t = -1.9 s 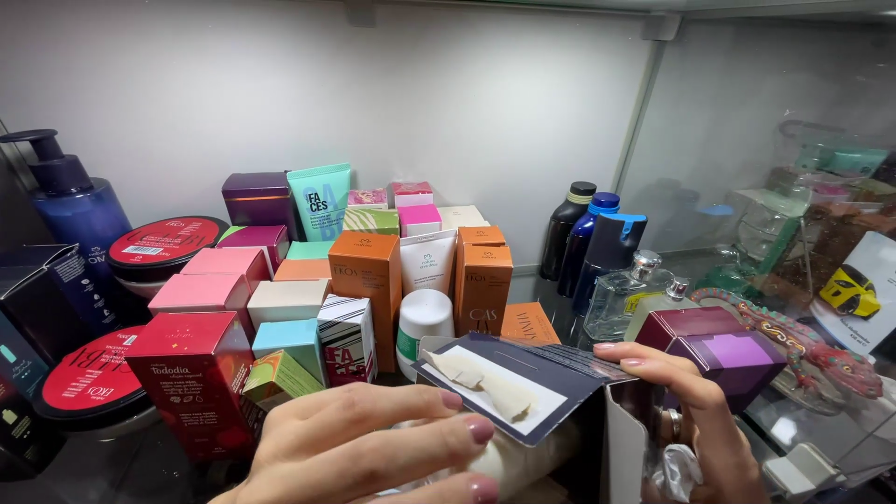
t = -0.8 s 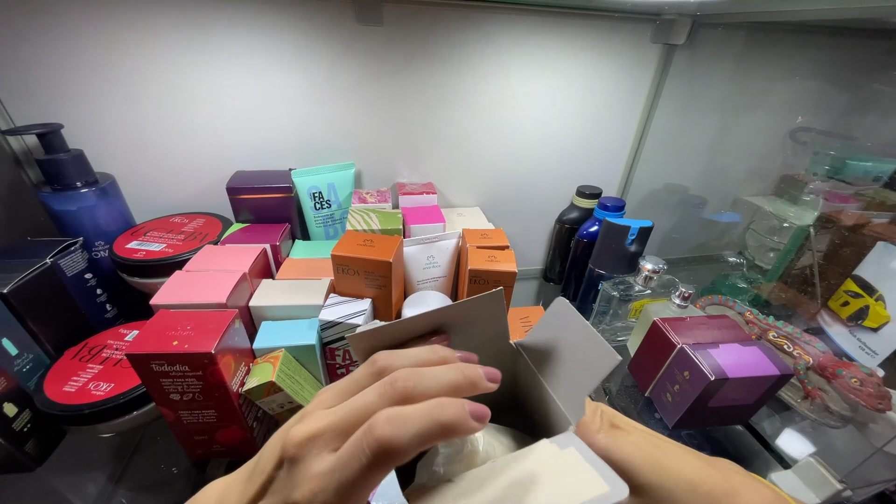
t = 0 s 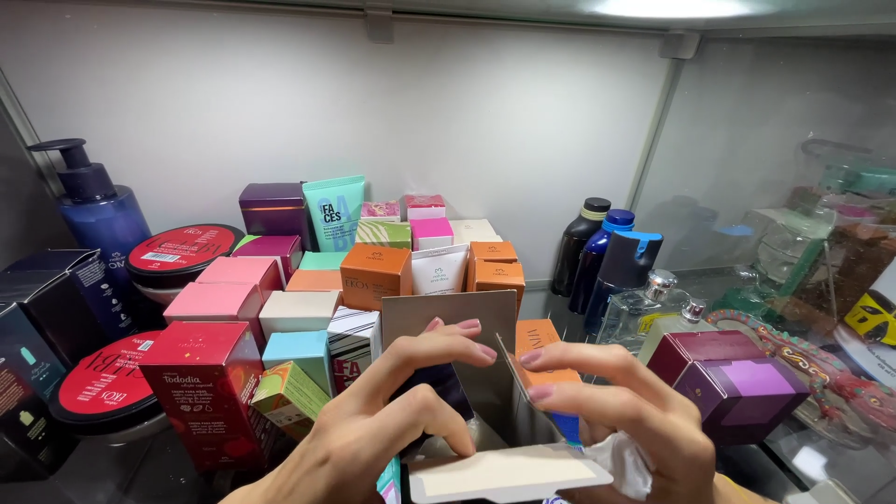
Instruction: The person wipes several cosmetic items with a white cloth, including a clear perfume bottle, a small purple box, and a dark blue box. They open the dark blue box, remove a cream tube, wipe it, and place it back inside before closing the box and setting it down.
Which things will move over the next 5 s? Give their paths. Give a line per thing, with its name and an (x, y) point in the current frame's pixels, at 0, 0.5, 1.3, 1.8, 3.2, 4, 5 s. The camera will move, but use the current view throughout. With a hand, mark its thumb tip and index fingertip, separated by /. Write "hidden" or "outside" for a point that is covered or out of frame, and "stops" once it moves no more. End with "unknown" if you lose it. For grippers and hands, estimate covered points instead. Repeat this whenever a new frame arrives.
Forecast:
dark blue Homem box: (483, 420) (494, 434) (488, 422) (487, 423) (475, 445) (491, 449) (447, 386)
white cloth: (620, 463) (629, 463) (601, 441) (585, 431) (454, 352) (471, 407) (570, 337)
left hand: outside/(459, 457) (483, 450)/(460, 384) (493, 444)/(480, 364) (488, 433)/(485, 371) (485, 473)/(436, 303) (498, 474)/(469, 329) (416, 355)/(398, 291)
right hand: (561, 465)/(536, 400) (565, 444)/(610, 381) (514, 462)/(511, 376) (509, 449)/(503, 364) (492, 458)/(430, 400) (510, 436)/(473, 417) (544, 339)/(533, 319)

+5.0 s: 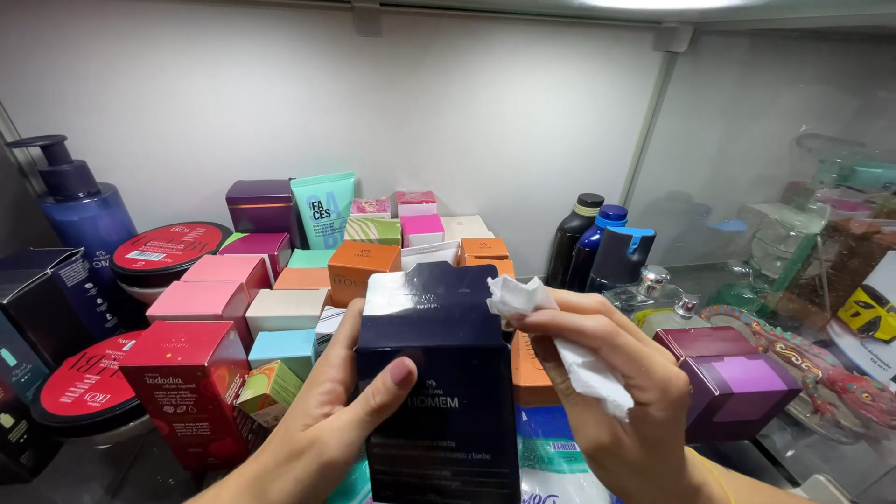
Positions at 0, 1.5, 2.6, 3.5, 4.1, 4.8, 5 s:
dark blue Homem box: (437, 392) (460, 423) (469, 413) (415, 386) (434, 412) (469, 389) (463, 408)
white cloth: (560, 343) (550, 447) (574, 312) (473, 469) (446, 441) (414, 408) (419, 486)
left hand: (403, 362)/(387, 294) (415, 454)/(417, 396) (473, 436)/(450, 356) (336, 301)/(402, 313) (393, 345)/(424, 333) (418, 361)/(455, 332) (420, 365)/(457, 335)
right hand: (534, 345)/(523, 325) (479, 470)/(474, 391) (619, 319)/(558, 266) outside/(508, 493) (490, 434)/(431, 392) (478, 475)/(422, 451) outside/(436, 489)

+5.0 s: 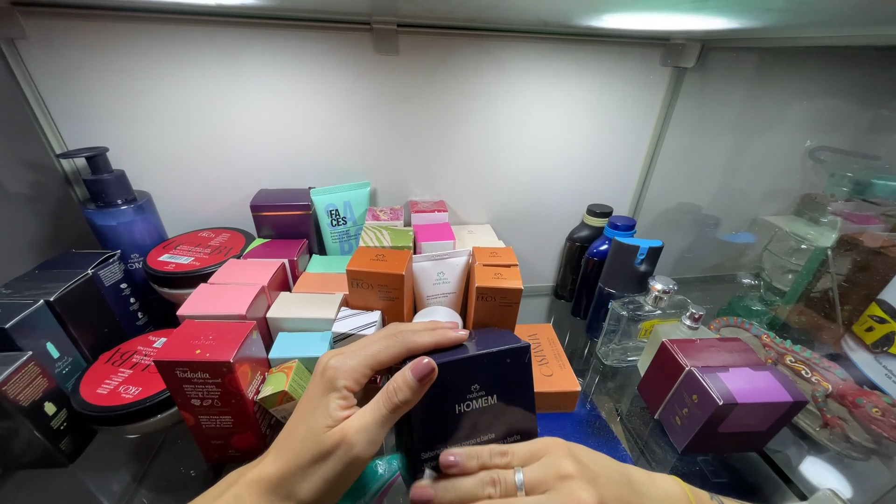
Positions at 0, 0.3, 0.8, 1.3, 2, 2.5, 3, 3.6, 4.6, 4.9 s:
dark blue Homem box: (469, 409) (465, 403) (482, 416) (486, 382) (500, 363) (449, 401) (441, 417) (451, 408) (459, 382) (542, 351)
white cloth: (426, 483) (451, 462) (507, 388) (560, 318) (569, 423) (504, 441) (459, 460) (539, 328) hidden hidden
left hand: (429, 366)/(464, 338) (450, 388)/(463, 350) (462, 396)/(468, 359) (411, 347)/(421, 292) (368, 355)/(424, 265) (448, 378)/(443, 335) (430, 370)/(444, 359) (389, 318)/(418, 329) (380, 338)/(424, 291) (390, 357)/(470, 298)
right hand: outside/(442, 487) (493, 502)/(458, 471) (500, 497)/(466, 449) (596, 336)/(554, 296) (559, 441)/(567, 372) (545, 460)/(528, 437) (475, 502)/(421, 454) (541, 376)/(527, 297) unknown

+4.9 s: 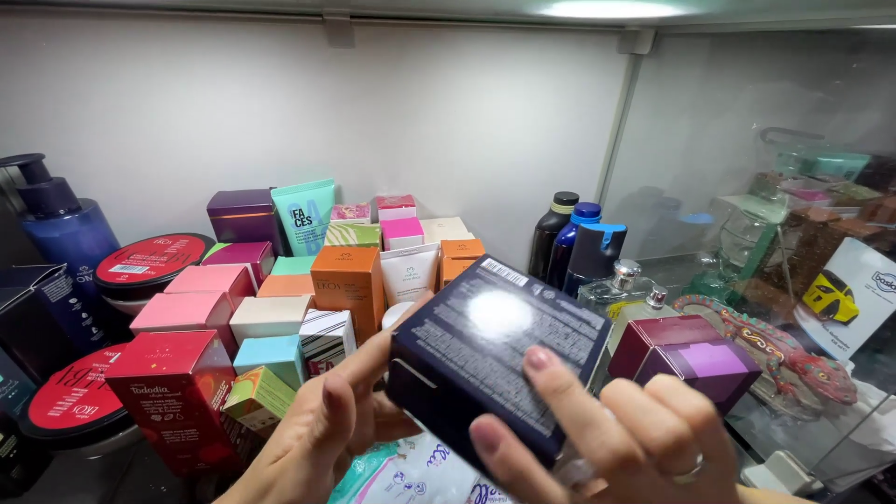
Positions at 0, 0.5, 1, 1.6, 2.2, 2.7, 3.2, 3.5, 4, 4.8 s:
dark blue Homem box: (497, 357) (531, 240) (534, 243) (521, 270) (500, 260) (498, 258) (509, 260) stops
white cloth: hidden (580, 239) (588, 214) hidden hidden hidden hidden (533, 360) (472, 380) (450, 462)
small orange Castanha box: (516, 354) (516, 354) (516, 354) (516, 354) (516, 354) (516, 354) (507, 356) (486, 406) (463, 422) (467, 414)
left hand: (334, 377)/(430, 300) (430, 447)/(471, 440) (442, 467)/(457, 482) (450, 465)/(461, 489) (453, 471)/(461, 492) (454, 475)/(457, 490) (457, 467)/(452, 470) (432, 479)/(449, 388) (459, 469)/(448, 376) (404, 464)/(433, 340)
right hand: (486, 425)/(487, 408) (564, 283)/(561, 194) (567, 270)/(563, 207) (564, 279)/(545, 227) (575, 272)/(532, 251) (563, 277)/(536, 280) (473, 352)/(508, 336) (491, 375)/(518, 377) (504, 390)/(474, 369) (501, 475)/(456, 458)

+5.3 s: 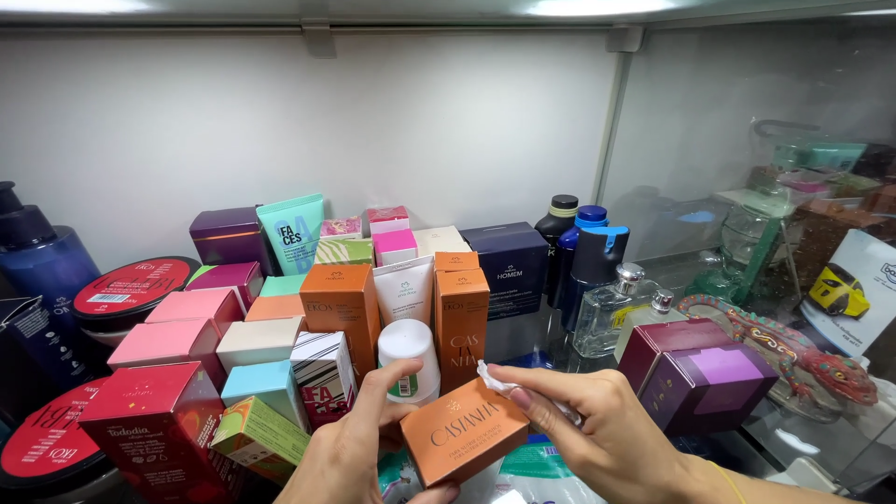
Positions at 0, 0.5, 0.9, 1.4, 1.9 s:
white cloth: (501, 381) (477, 401) (474, 460) (474, 453) outside
small orange Castanha box: (465, 431) (462, 453) (446, 440) (446, 453) (447, 417)
left hand: (461, 488)/(423, 365) outside/(457, 389) (477, 502)/(465, 392) (472, 499)/(469, 396) (413, 396)/(472, 377)
right hand: (520, 399)/(491, 368) (523, 423)/(475, 393) outside/(469, 445) (526, 491)/(479, 424) outside/(438, 494)

